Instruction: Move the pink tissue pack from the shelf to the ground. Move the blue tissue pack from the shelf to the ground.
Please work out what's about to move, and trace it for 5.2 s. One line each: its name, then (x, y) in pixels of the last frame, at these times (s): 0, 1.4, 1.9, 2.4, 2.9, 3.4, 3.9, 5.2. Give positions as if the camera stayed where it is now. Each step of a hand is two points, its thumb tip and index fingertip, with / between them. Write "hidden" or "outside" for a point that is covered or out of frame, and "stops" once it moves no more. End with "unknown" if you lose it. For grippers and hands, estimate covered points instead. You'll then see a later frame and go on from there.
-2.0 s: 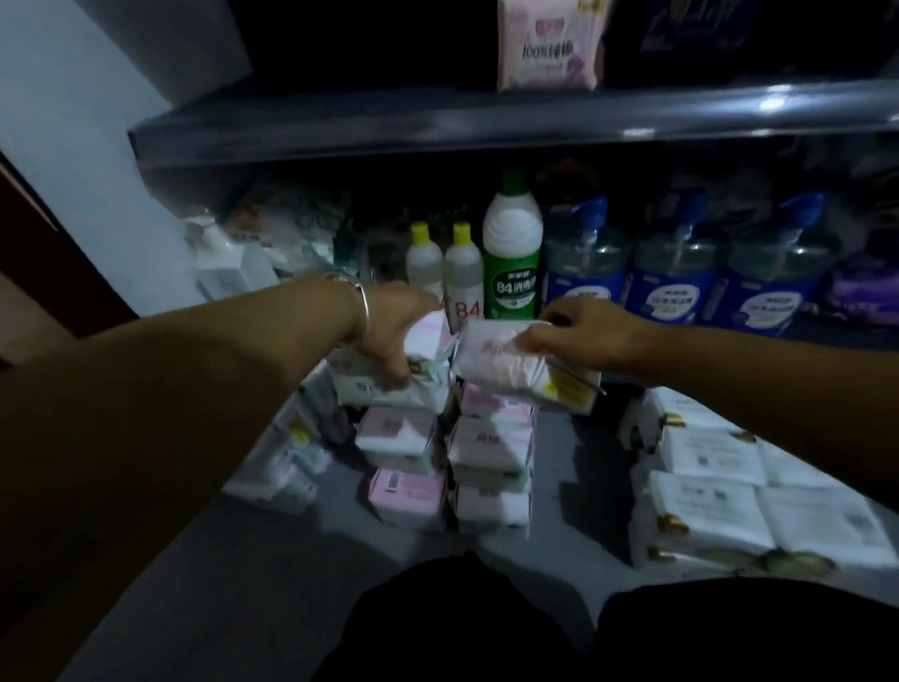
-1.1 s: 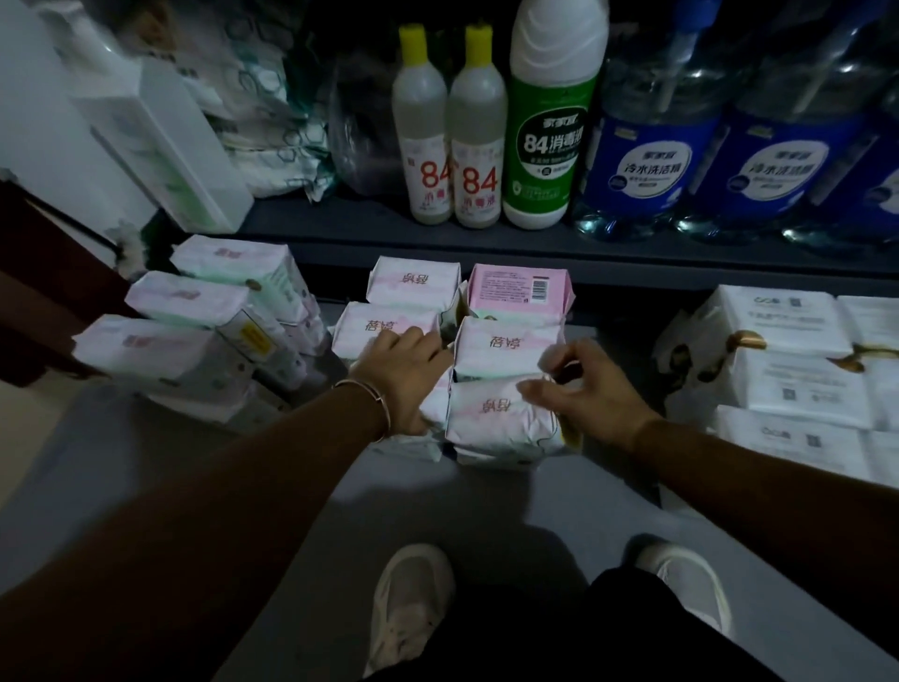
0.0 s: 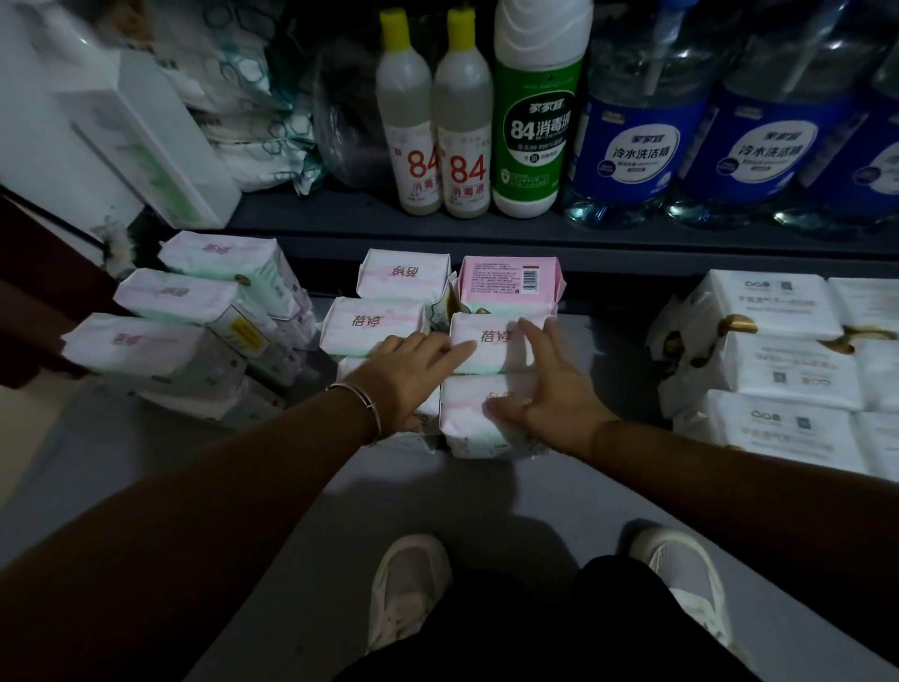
white and pale pink tissue pack: (393, 399) (369, 405) (366, 405) (387, 472) (394, 490) hidden hidden hidden
white and pale pink tissue pack: (489, 413) (469, 413) (459, 411) (470, 468) (495, 489) hidden hidden hidden
left hand: (416, 437)/(459, 340) (395, 450)/(428, 324) (384, 460)/(398, 357) (380, 502)/(405, 429) (442, 476)/(456, 407) (646, 221)/(661, 158) outside outside
right hand: (486, 398)/(513, 319) (473, 404)/(523, 334) (485, 453)/(490, 382) (482, 503)/(490, 426) (496, 475)/(490, 425) (754, 241)/(721, 201) outside outside

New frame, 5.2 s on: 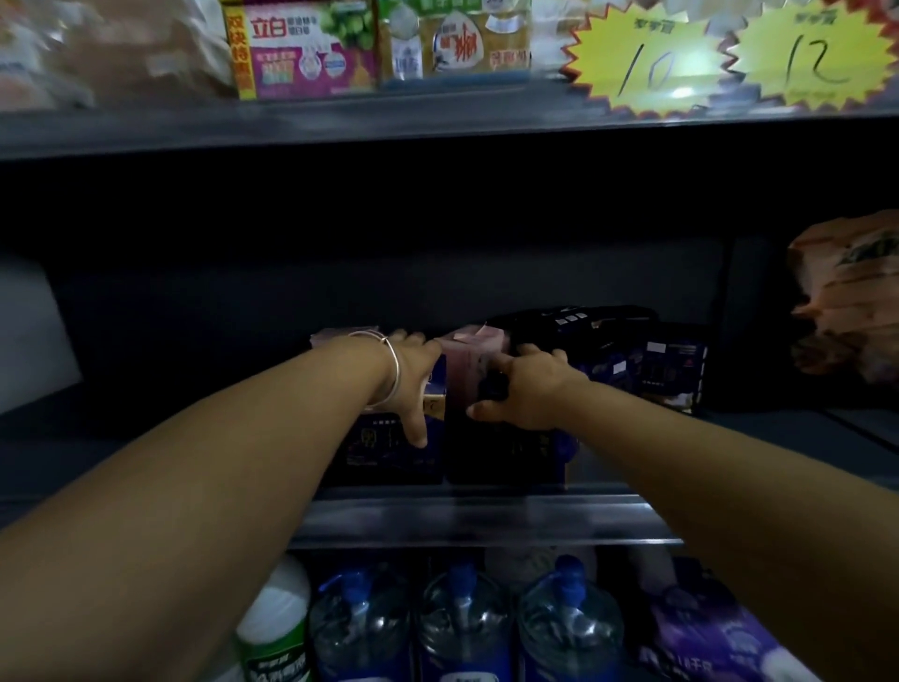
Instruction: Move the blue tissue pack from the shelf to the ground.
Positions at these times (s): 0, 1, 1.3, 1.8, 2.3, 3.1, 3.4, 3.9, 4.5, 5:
dark blue tissue pack: (395, 433) (804, 603) outside outside outside outside stops
dark blue tissue pack: (511, 436) outside outside outside outside outside stops
dark blue tissue pack: (604, 377) (604, 377) (604, 377) (604, 377) (604, 377) (604, 377) (604, 377) (600, 388) (599, 390) (648, 370)
dark blue tissue pack: (670, 370) (670, 370) (670, 370) (670, 370) (670, 370) (670, 370) (670, 370) (673, 358) (669, 370) (748, 360)
left hand: (427, 442)/(440, 350) (847, 631)/(761, 406) outside/(858, 663) outside outside (807, 648)/(810, 619) (698, 469)/(692, 435) (638, 373)/(588, 316) (639, 372)/(605, 320) (677, 373)/(629, 299)
right hand: (465, 409)/(480, 359) outside outside outside outside (888, 680)/(861, 649) (759, 483)/(760, 456) (657, 381)/(708, 323) (655, 373)/(688, 327) (718, 354)/(787, 307)

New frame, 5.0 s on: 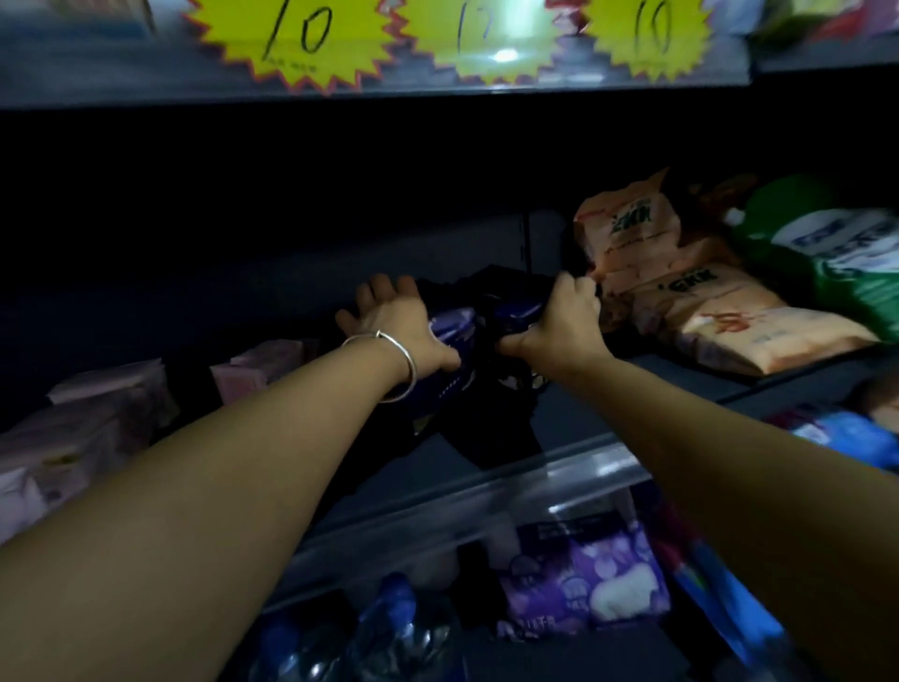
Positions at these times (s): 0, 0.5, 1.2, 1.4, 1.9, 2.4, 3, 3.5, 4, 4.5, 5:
dark blue tissue pack: (426, 368) (666, 587) outside outside outside outside outside stops
dark blue tissue pack: (514, 342) (857, 557) outside outside outside outside outside stops
left hand: (459, 364)/(410, 292) (730, 570)/(625, 438) outside outside outside outside (632, 604)/(622, 554) (414, 381)/(393, 324) (401, 351)/(355, 302) (389, 343)/(356, 309) (394, 343)/(346, 303)
right hand: (496, 337)/(549, 281) (795, 533)/outside outside outside outside outside (688, 639)/(665, 598) (490, 375)/(493, 352) (433, 354)/(458, 304) (441, 326)/(457, 305) (430, 339)/(463, 303)

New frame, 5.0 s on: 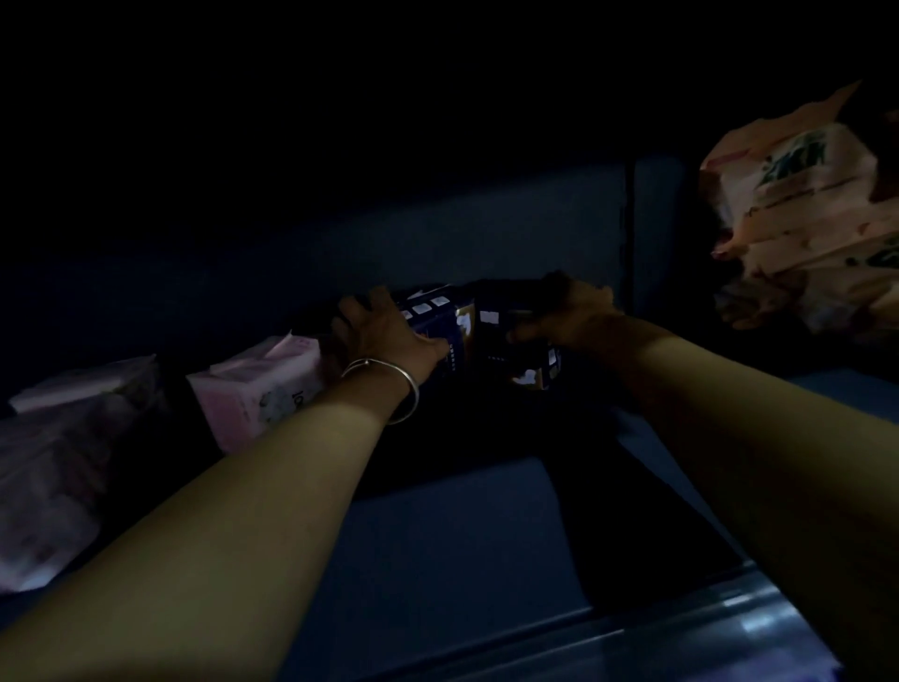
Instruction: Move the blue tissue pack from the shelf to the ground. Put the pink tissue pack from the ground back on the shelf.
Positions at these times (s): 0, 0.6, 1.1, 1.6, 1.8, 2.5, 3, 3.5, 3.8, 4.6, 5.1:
dark blue tissue pack: (433, 335) (472, 313) outside outside outside outside outside hidden outside outside outside
dark blue tissue pack: (518, 340) (579, 326) outside hidden hidden outside outside outside outside stops
left hand: (446, 342)/(381, 286) (483, 352)/(414, 281) outside/(732, 248) unknown
right hand: (496, 336)/(541, 286) (540, 314)/(641, 262) outside unknown

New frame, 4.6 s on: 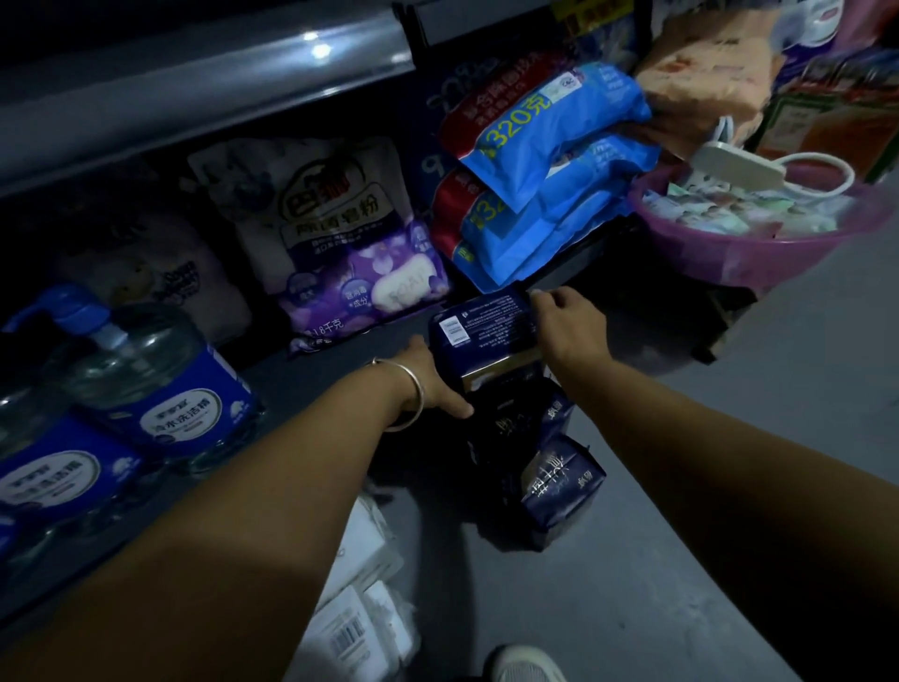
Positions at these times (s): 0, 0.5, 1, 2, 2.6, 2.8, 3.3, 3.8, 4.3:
dark blue tissue pack: (487, 339) (457, 352) (457, 352) (457, 352) (457, 352) (457, 352) (457, 352) hidden hidden
pink tissue pack: outside outside outside outside outside outside outside outside (5, 618)
left hand: (471, 414)/(424, 346) (266, 280)/(280, 267) outside outside outside outside unknown
right hand: (536, 286)/(530, 301) (316, 235)/(304, 223) outside outside outside outside outside outside outside/(96, 524)

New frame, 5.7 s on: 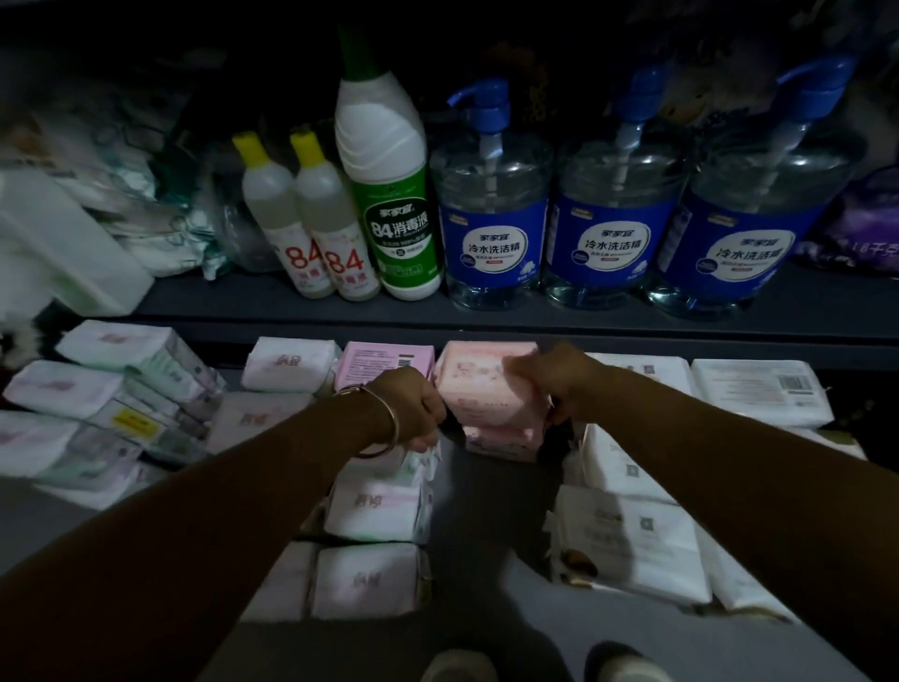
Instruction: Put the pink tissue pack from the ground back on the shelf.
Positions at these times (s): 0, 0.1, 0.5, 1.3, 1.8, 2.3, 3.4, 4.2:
pink tissue pack: outside outside outside outside outside outside (497, 491) (509, 504)
pink tissue pack: outside outside outside outside outside outside (546, 367) (508, 424)
left hand: (426, 437)/(442, 430) (432, 431)/(442, 424) (443, 337)/(459, 326) outside outside outside (490, 519)/(506, 433) (445, 503)/(455, 477)
right hand: (501, 367)/(511, 378) (509, 371)/(521, 385) (536, 319)/(546, 335) outside outside outside (562, 394)/(575, 334) (521, 458)/(536, 382)

